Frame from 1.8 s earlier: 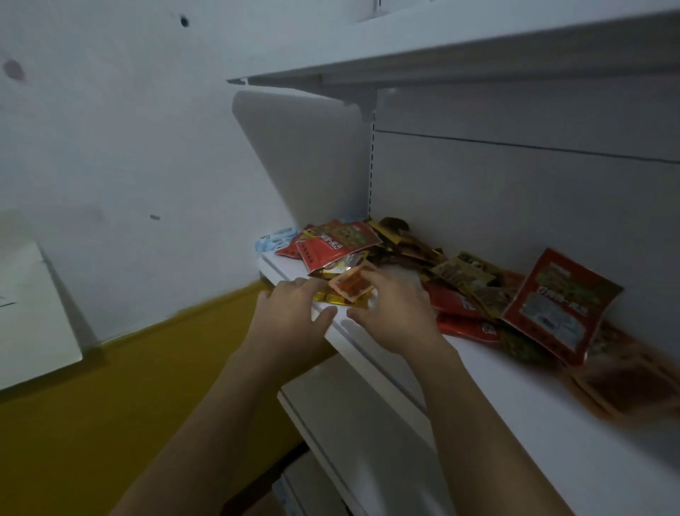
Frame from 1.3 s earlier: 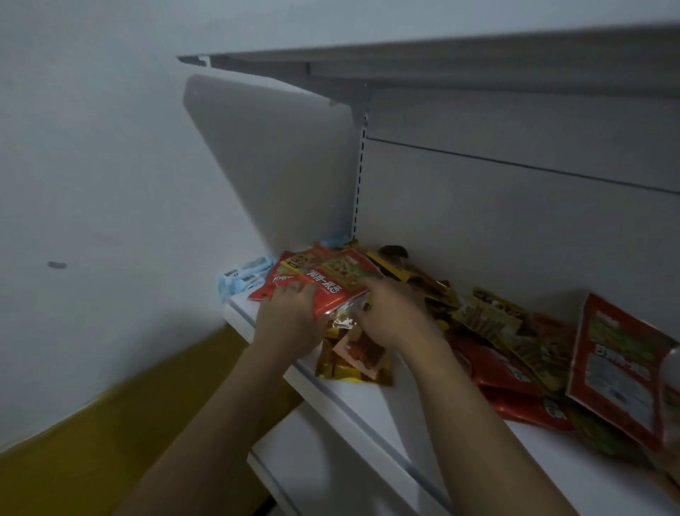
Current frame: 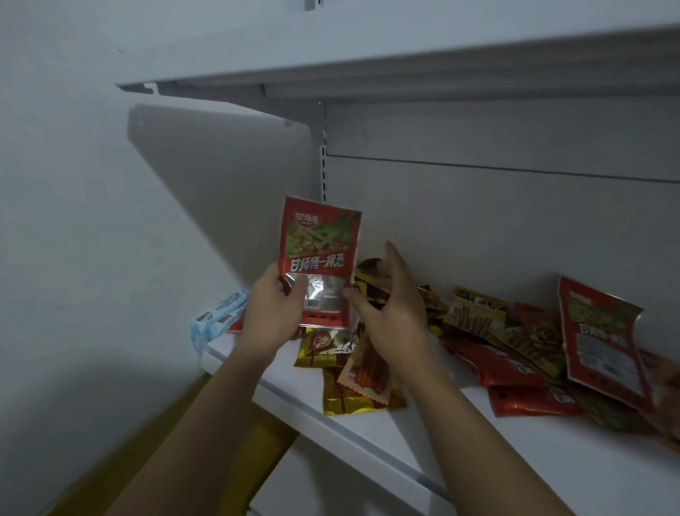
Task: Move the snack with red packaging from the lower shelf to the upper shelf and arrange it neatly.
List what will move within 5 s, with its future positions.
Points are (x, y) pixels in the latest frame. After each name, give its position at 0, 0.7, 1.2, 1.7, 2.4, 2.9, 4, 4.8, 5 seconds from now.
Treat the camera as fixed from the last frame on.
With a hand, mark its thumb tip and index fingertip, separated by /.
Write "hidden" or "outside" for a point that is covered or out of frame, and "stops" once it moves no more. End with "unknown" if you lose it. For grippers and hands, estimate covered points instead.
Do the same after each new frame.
red snack packet: (319, 261) (356, 260) (347, 301) (348, 301) (351, 305) (349, 301) outside hidden hidden
red snack packet: (238, 323) (238, 323) (238, 323) (282, 306) (281, 314) (240, 286) outside hidden hidden
left hand: (303, 272)/(301, 269) (348, 301)/(347, 289) (288, 306)/(275, 291) (301, 330)/(262, 300) (285, 333)/(270, 303) (252, 297)/(236, 282) outside unknown
right hand: (343, 287)/(387, 241) (333, 295)/(339, 270) (361, 298)/(377, 261) (342, 322)/(360, 284) (346, 324)/(353, 296) (346, 322)/(361, 286) outside unknown

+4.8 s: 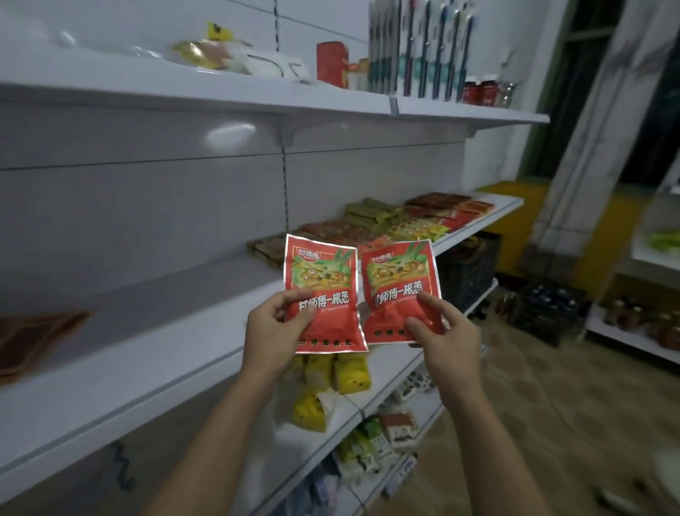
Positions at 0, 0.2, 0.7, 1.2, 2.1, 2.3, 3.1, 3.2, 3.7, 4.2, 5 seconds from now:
red snack packet: (399, 291) (449, 287) (506, 260) (517, 237) (535, 202) (510, 193) (444, 187) (439, 187) (441, 190) (445, 189) (462, 184)
red snack packet: (323, 295) (374, 285) (445, 249) (466, 224) (501, 203) (481, 195) (424, 188) (424, 188) (420, 198) (421, 197) (445, 190)
left hand: (314, 302)/(313, 287) (365, 295)/(365, 280) (445, 262)/(439, 246) (465, 233)/(464, 220) (499, 215)/(496, 204) (481, 207)/(474, 195) (418, 196)/(416, 190) (416, 198)/(417, 193) (416, 206)/(404, 205) (419, 207)/(408, 204) (414, 200)/(392, 195)
right hand: (408, 316)/(418, 292) (456, 313)/(466, 288) (513, 275)/(522, 256) (519, 245)/(529, 230) (543, 213)/(544, 202) (513, 205)/(514, 193) (440, 197)/(435, 189) (435, 198)/(429, 191) (426, 201)/(422, 196) (424, 205)/(416, 204) (420, 199)/(398, 177)

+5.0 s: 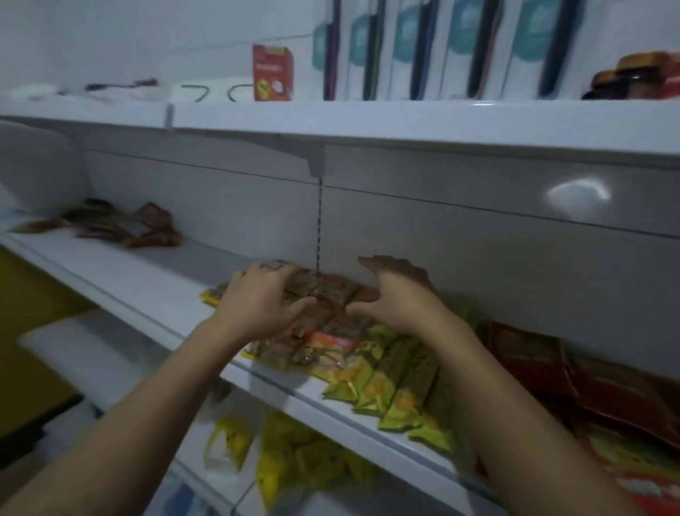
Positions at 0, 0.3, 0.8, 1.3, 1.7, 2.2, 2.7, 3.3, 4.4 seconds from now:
red snack packet: (152, 218) (152, 218) (152, 218) (152, 218) (152, 218) (152, 218) (154, 220) (161, 219) (132, 241)
red snack packet: hidden hidden hidden (80, 226) (80, 226) (80, 226) (80, 226) (83, 225) (68, 235)
left hand: (317, 297)/(300, 269) (141, 306)/(126, 272) outside outside outside (32, 232)/(36, 219) (67, 223)/(74, 214) (77, 231)/(90, 223) (71, 235)/(81, 222)
right hand: (341, 307)/(357, 252) (161, 308)/(189, 250) outside outside outside (50, 237)/(76, 217) (94, 212)/(123, 214) (115, 218)/(128, 208) (93, 228)/(102, 219)

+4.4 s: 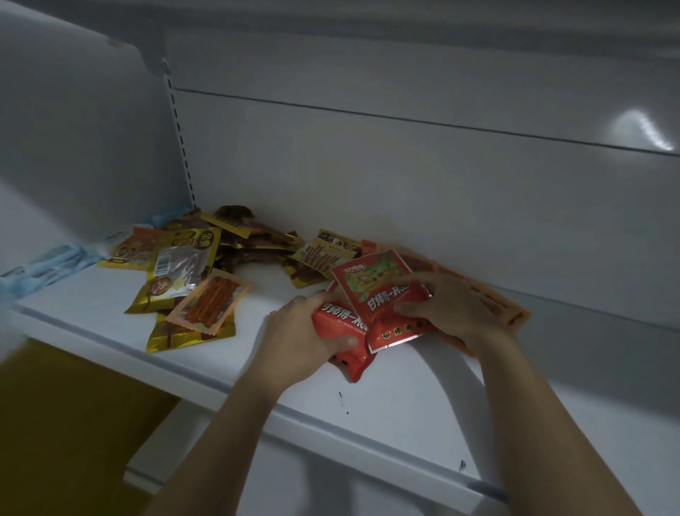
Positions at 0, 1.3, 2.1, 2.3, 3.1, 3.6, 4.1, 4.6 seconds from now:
red snack packet: (382, 297) outside hidden hidden hidden hidden hidden hidden
red snack packet: (343, 334) outside hidden hidden hidden hidden hidden hidden
left hand: (360, 336)/(341, 291) outside unknown
right hand: (390, 307)/(388, 279) outside unknown

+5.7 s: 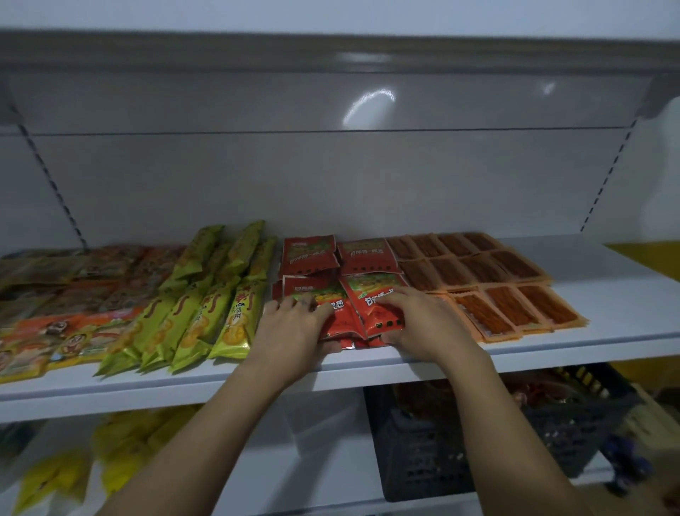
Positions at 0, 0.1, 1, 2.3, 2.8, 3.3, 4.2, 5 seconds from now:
left hand: (345, 341)/(330, 305) (346, 340)/(326, 307) outside outside outside outside outside outside
right hand: (375, 335)/(374, 289) (376, 336)/(376, 287) outside outside outside outside outside outside

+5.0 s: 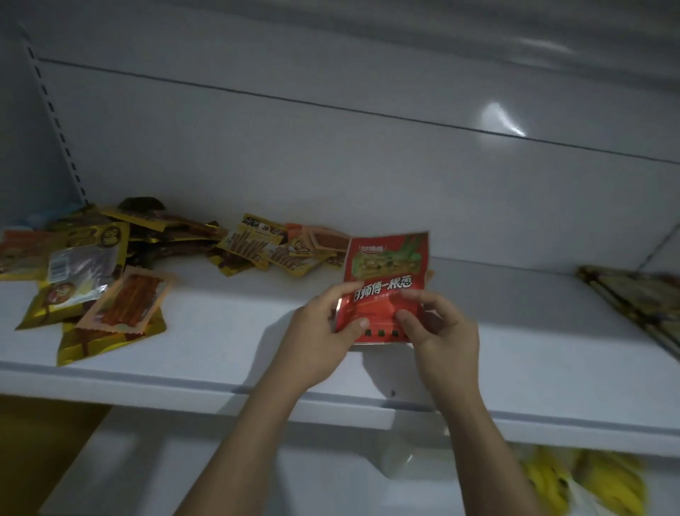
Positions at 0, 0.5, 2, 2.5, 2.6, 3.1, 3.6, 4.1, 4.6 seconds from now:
red snack packet: (384, 287) outside outside outside outside outside outside outside outside
left hand: (366, 317)/(364, 281) outside outside outside outside outside outside outside outside
right hand: (398, 313)/(397, 295) outside outside outside outside outside outside outside outside

